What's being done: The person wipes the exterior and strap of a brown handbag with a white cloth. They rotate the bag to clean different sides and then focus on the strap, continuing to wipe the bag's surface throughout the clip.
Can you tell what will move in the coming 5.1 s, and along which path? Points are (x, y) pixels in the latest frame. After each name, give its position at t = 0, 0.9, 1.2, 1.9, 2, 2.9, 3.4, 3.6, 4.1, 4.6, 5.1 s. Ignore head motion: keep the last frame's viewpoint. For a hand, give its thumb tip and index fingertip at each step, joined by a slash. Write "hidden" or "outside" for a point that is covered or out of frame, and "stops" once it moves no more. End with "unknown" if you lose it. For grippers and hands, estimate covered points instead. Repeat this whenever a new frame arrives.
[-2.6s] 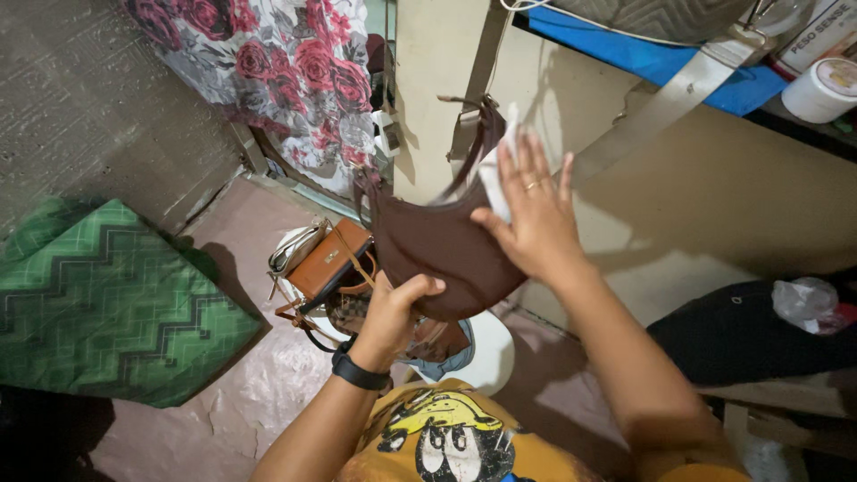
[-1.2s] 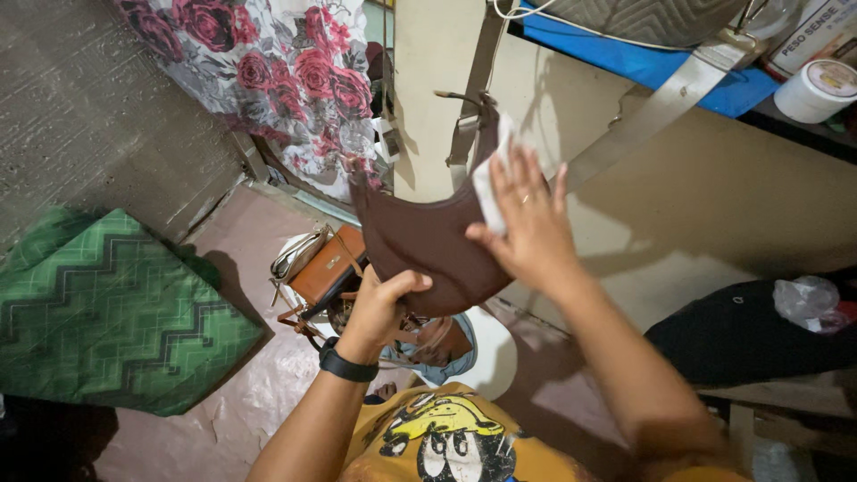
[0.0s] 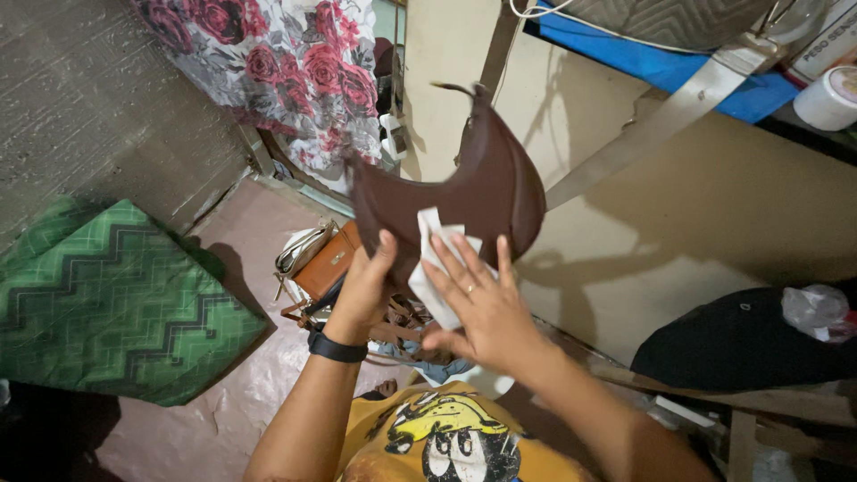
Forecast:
dark brown crescent handbag: (449, 217) (487, 235) (434, 227) (451, 253) (455, 255) (422, 185) (470, 198) (463, 191) (502, 213) (483, 196) (488, 202)
white wiping cloth: (439, 261) (411, 216) (470, 266) (495, 159) (496, 153) (445, 297) (493, 325) (524, 228) (549, 173) (524, 190) (538, 161)
left hand: (383, 237)/(409, 224) (414, 258)/(425, 246) (392, 247)/(402, 234) (419, 274)/(424, 250) (419, 273)/(423, 246) (387, 229)/(390, 204) (428, 239)/(430, 216) (440, 247)/(430, 227) (491, 292)/(498, 243) (494, 279)/(495, 233) (495, 284)/(498, 239)
right hand: (422, 344)/(427, 261) (415, 267)/(404, 202) (461, 336)/(459, 263) (474, 213)/(497, 140) (478, 199)/(503, 128) (440, 304)/(426, 286) (461, 269)/(440, 263) (520, 288)/(523, 247) (566, 180)/(522, 164) (554, 226)/(509, 205) (554, 247)/(509, 223)

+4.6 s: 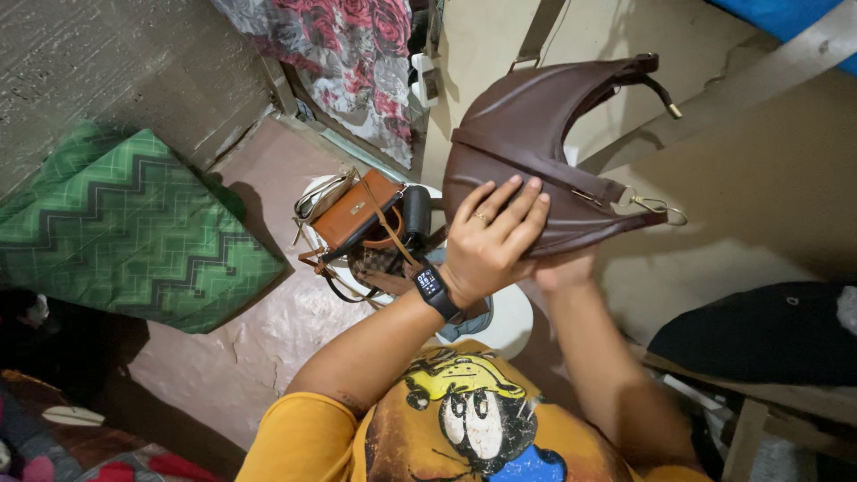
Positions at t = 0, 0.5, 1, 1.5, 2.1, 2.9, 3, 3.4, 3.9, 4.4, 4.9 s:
dark brown crescent handbag: (529, 158) (534, 165) (556, 201) (540, 168) (491, 203) (467, 210) (473, 219) (477, 222) (468, 184) (465, 192) (477, 222)
white wiping cloth: (572, 155) (592, 124) (615, 90) (607, 114) (577, 134) (523, 173) (550, 140) (538, 132) (485, 211) (520, 197) (548, 116)
left hand: (532, 248)/(542, 198) (533, 252)/(544, 205) (538, 293)/(560, 243) (508, 240)/(506, 196) (447, 213)/(445, 189) (429, 219)/(431, 205) (435, 227)/(439, 207) (428, 223)/(431, 209) (417, 195)/(419, 189) (414, 203)/(419, 187) (423, 215)/(426, 202)
right hand: (600, 197)/(553, 170) (597, 220)/(551, 190) (678, 139)/(613, 103) (605, 172)/(598, 118) (579, 161)/(579, 128) (482, 242)/(507, 166) (507, 199)/(539, 126) (511, 186)/(529, 119) (447, 293)/(474, 207) (473, 265)/(507, 187) (531, 155)/(566, 83)

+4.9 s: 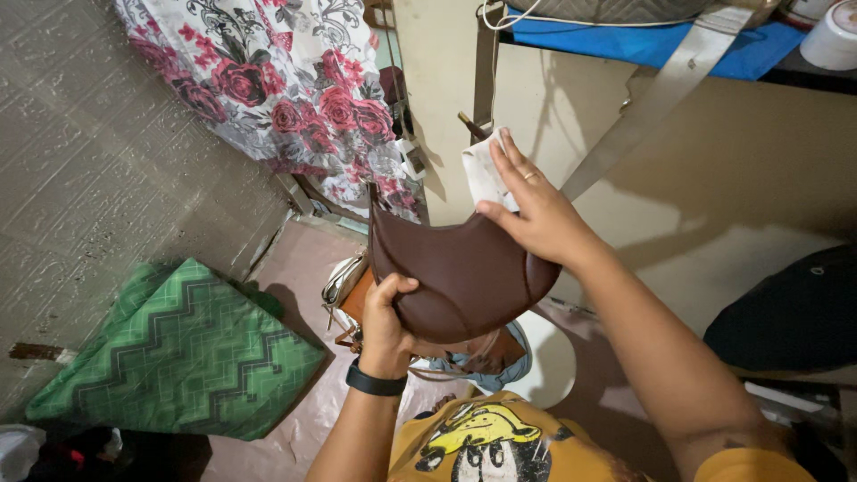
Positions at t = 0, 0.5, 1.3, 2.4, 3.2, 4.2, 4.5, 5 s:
dark brown crescent handbag: (459, 274) (455, 244) (484, 272) (450, 242) (462, 267) (466, 233) (490, 246) (498, 255)
white wiping cloth: (487, 171) (551, 209) (567, 189) (519, 256) (500, 164) (454, 281) (415, 250) (406, 223)
left hand: (407, 280)/(409, 268) (387, 265)/(387, 257) (402, 277)/(418, 259) (376, 246)/(391, 240) (396, 255)/(409, 243) (385, 236)/(402, 228) (386, 240)/(414, 228) (402, 249)/(411, 227)
right hand: (482, 208)/(495, 141) (556, 214)/(528, 204) (591, 208)/(546, 205) (514, 295)/(512, 258) (502, 198)/(503, 143) (459, 349)/(449, 285) (409, 310)/(405, 243) (394, 290)/(397, 220)

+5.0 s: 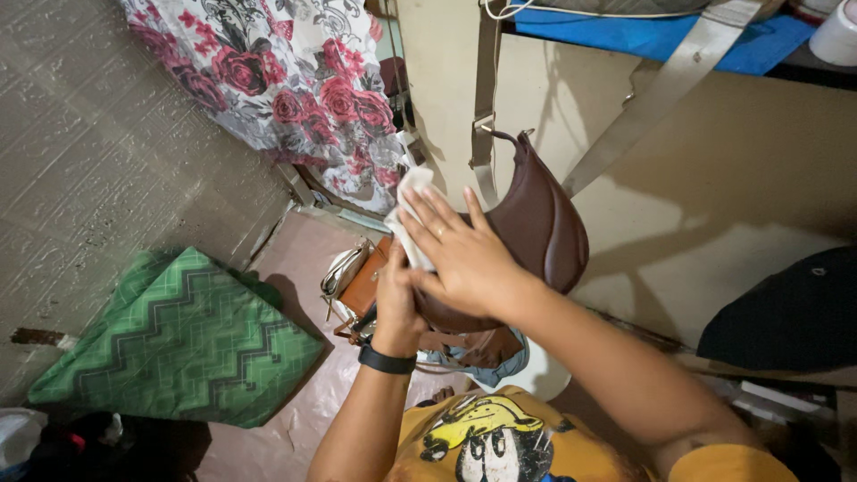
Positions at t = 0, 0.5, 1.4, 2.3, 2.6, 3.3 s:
dark brown crescent handbag: (502, 248) (448, 233) (508, 250) (452, 235) (498, 239) (484, 227)
white wiping cloth: (411, 214) (512, 264) (418, 214) (502, 261) (439, 253) (425, 237)
left hand: (407, 240)/(415, 218) (359, 221)/(390, 209) (410, 245)/(423, 222) (358, 228)/(390, 211) (400, 230)/(437, 232) (391, 208)/(424, 220)
right hand: (399, 281)/(402, 210) (500, 334)/(505, 251) (406, 297)/(409, 199) (485, 347)/(494, 253) (417, 344)/(424, 248) (394, 317)/(413, 230)

